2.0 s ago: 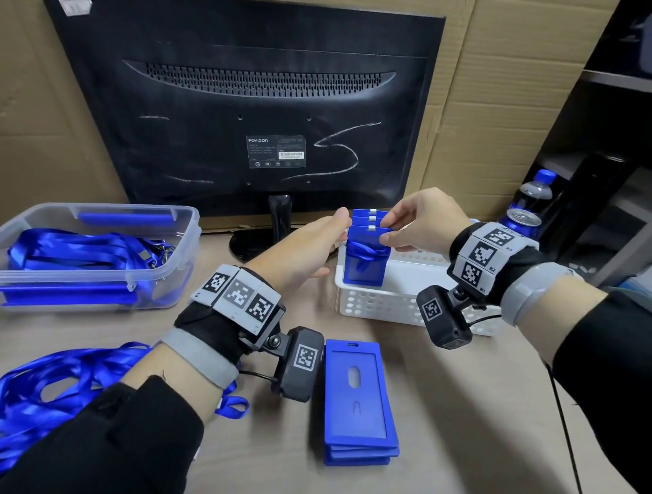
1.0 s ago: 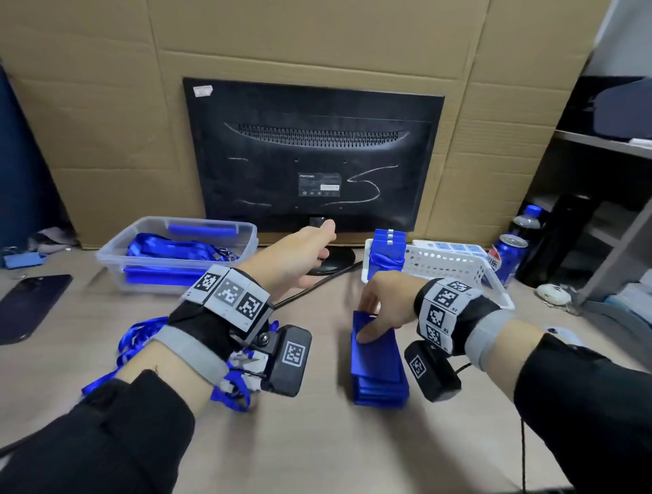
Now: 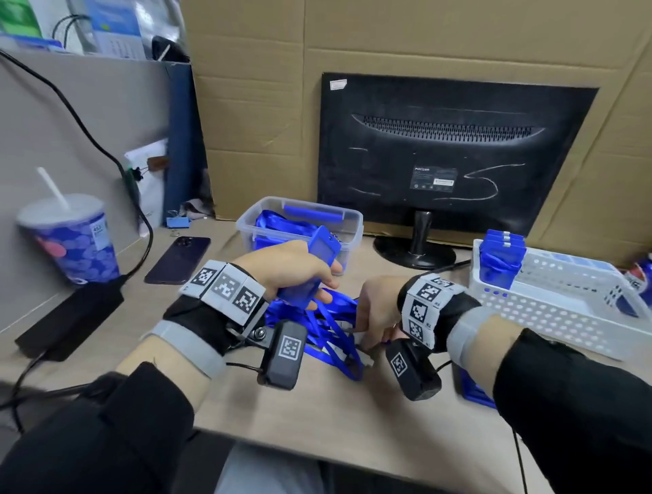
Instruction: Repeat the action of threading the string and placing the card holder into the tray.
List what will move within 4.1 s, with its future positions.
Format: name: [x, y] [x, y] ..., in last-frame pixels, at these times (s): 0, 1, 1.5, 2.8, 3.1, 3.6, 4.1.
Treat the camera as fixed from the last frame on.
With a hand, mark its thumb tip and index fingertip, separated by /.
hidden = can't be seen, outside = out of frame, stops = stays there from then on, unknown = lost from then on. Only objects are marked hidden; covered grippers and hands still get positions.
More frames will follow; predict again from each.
blue card holder: [311, 267] [351, 226] [408, 194] [408, 207] [414, 217] [419, 237] [424, 245]
blue lanyard with gray clip: [344, 331] [422, 221] [451, 258] [458, 270] [457, 263] stops
left hand: [333, 282]/[339, 274] [365, 244]/[376, 223] [432, 200]/[428, 186] [431, 220]/[425, 204] [435, 234]/[434, 222] [429, 246]/[431, 242] [433, 257]/[436, 252]
right hand: [366, 346]/[367, 337] [442, 149]/[452, 153] [445, 207]/[441, 212] [443, 224]/[436, 215] [447, 217]/[440, 214] [453, 213]/[457, 216] [442, 222]/[450, 223]

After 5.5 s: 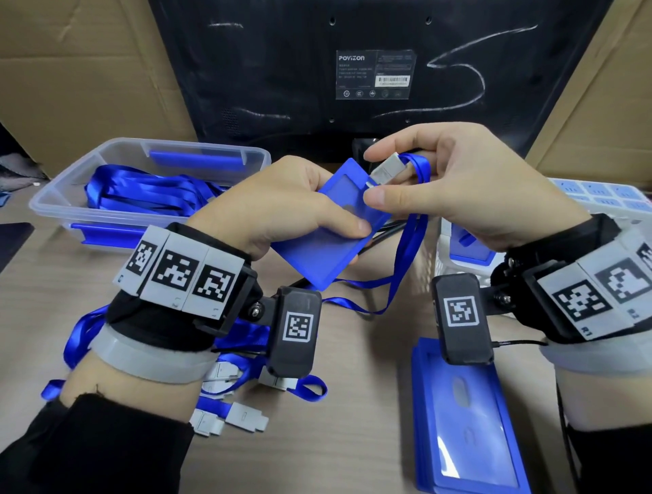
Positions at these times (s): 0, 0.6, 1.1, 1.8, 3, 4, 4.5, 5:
blue card holder: [332, 223] [347, 212] [328, 169] [271, 298] [278, 202] [332, 261] [402, 247] [488, 234]
blue lanyard with gray clip: [410, 242] [411, 238] [405, 271] [381, 322] [302, 193] [348, 256] [414, 242] [508, 223]
left hand: [366, 234]/[361, 227] [373, 224]/[370, 223] [345, 173]/[359, 164] [280, 302]/[290, 296] [270, 221]/[265, 221] [342, 258]/[302, 252] [381, 259]/[397, 250] [443, 239]/[473, 260]
right hand: [371, 198]/[371, 162] [395, 166]/[386, 166] [393, 152]/[382, 188] [329, 188]/[341, 234] [366, 232]/[362, 273] [371, 235]/[380, 233] [410, 227]/[400, 243] [514, 207]/[492, 209]

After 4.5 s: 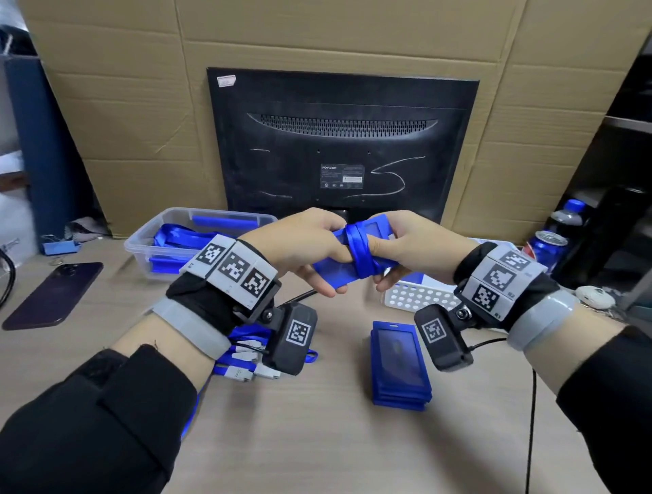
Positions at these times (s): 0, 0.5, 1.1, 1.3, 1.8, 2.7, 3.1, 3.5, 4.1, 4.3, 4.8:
blue card holder: [354, 252] [389, 247] [420, 238] [432, 226] [439, 237] [410, 267] [412, 263] [412, 253] stops
blue lanyard with gray clip: [359, 250] [395, 242] [422, 229] [429, 226] [438, 239] [408, 270] stops
blue card holder: [400, 359] [400, 359] [400, 359] [400, 359] [400, 359] [400, 359] [400, 359] [401, 357] [305, 285] [237, 274] [197, 255]
left hand: [345, 259]/[353, 257] [372, 250]/[388, 262] [397, 246]/[413, 264] [416, 241]/[418, 237] [402, 216]/[412, 232] [401, 224]/[406, 242] [398, 219]/[401, 234] [379, 225]/[375, 239] [343, 275]/[320, 286] [249, 264]/[235, 267] [203, 243]/[227, 226]
right hand: [357, 245]/[354, 254] [402, 237]/[397, 240] [445, 231]/[443, 232] [455, 225]/[454, 227] [465, 225]/[466, 225] [423, 258]/[429, 252] [421, 240]/[437, 236] [394, 350]/[390, 320] [329, 255]/[338, 258] [294, 311]/[301, 303] [281, 355]/[286, 345]

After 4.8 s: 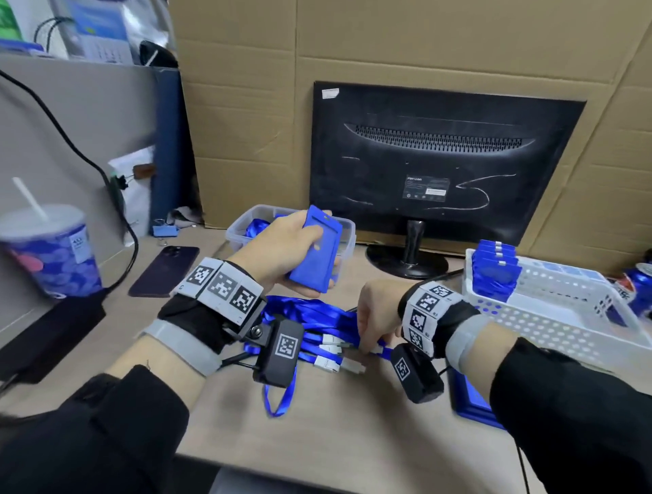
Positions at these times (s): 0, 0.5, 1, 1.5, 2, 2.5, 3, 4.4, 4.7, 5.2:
blue card holder: [316, 250] [329, 232] [342, 211] [387, 220] [391, 217] [388, 218] [391, 217] [405, 250] stops
blue lanyard with gray clip: [351, 334] [348, 265] [404, 277] [415, 281] [414, 285] [413, 288] [410, 288] [423, 292] stops
left hand: [314, 240]/[334, 226] [347, 269]/[347, 261] [365, 235]/[362, 211] [412, 229]/[402, 222] [415, 226]/[404, 217] [405, 233]/[400, 221] [405, 238]/[403, 222] [412, 260]/[403, 262] stops
right hand: [368, 353]/[371, 344] [372, 190]/[378, 194] [400, 204]/[411, 184] [423, 231]/[418, 218] [417, 244]/[424, 242] [410, 245]/[416, 248] [410, 249]/[406, 244] [419, 231]/[424, 234] [423, 229]/[426, 231] [419, 234]/[419, 237]

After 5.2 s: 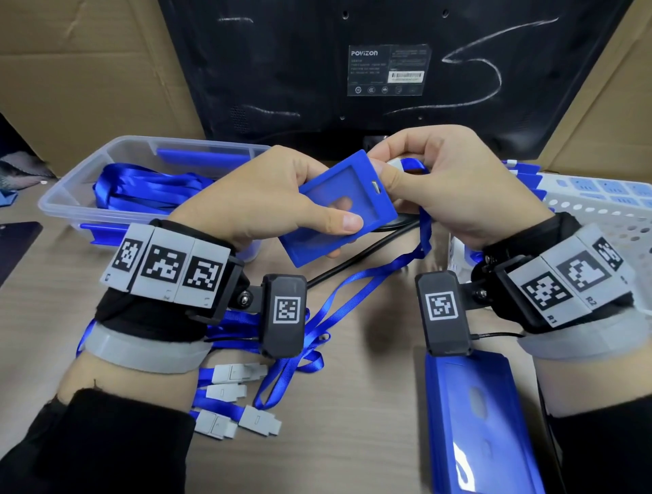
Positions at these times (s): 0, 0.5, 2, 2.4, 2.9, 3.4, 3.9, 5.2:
blue card holder: [338, 208] [336, 211] [330, 202] [252, 220] [281, 263] [299, 316] [276, 217] [317, 261]
blue lanyard with gray clip: [379, 273] [379, 272] [395, 303] [367, 359] [331, 227] [308, 317] [302, 208] [328, 256]
left hand: [353, 225]/[339, 224] [354, 227]/[337, 226] [345, 213]/[344, 207] [258, 227]/[272, 204] [302, 266]/[311, 263] [303, 338]/[309, 312] [278, 238]/[283, 233] [338, 254]/[308, 251]
right hand: [368, 168]/[367, 173] [365, 170]/[365, 182] [386, 148]/[409, 209] [296, 255]/[306, 297] [334, 249]/[359, 279] [285, 228]/[308, 284] [346, 262]/[357, 307] [351, 238]/[363, 192]

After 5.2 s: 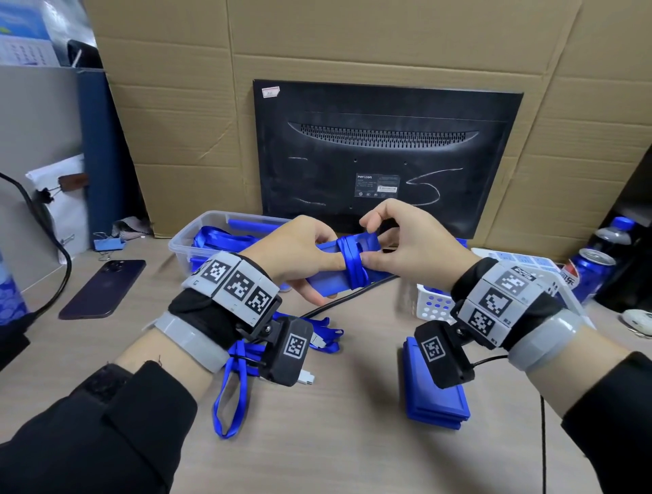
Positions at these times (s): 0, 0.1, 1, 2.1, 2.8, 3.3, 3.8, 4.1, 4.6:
blue card holder: [348, 264] [351, 264] [404, 257] [516, 258] [487, 264] stops
blue lanyard with gray clip: [354, 262] [357, 262] [409, 255] [514, 256] [486, 264] stops
left hand: [357, 262]/[341, 264] [364, 260]/[347, 266] [377, 264]/[389, 231] [454, 226]/[427, 238] [441, 227]/[420, 245] [441, 229]/[423, 246] [440, 228]/[420, 248] [434, 227]/[394, 244] [397, 224]/[360, 241]
right hand: [362, 258]/[368, 236] [365, 260]/[373, 234] [416, 252]/[425, 256] [542, 246]/[533, 236] [512, 261]/[500, 251] [506, 264]/[498, 252] [497, 254]/[502, 238] [455, 298]/[456, 287] [439, 350]/[437, 333]

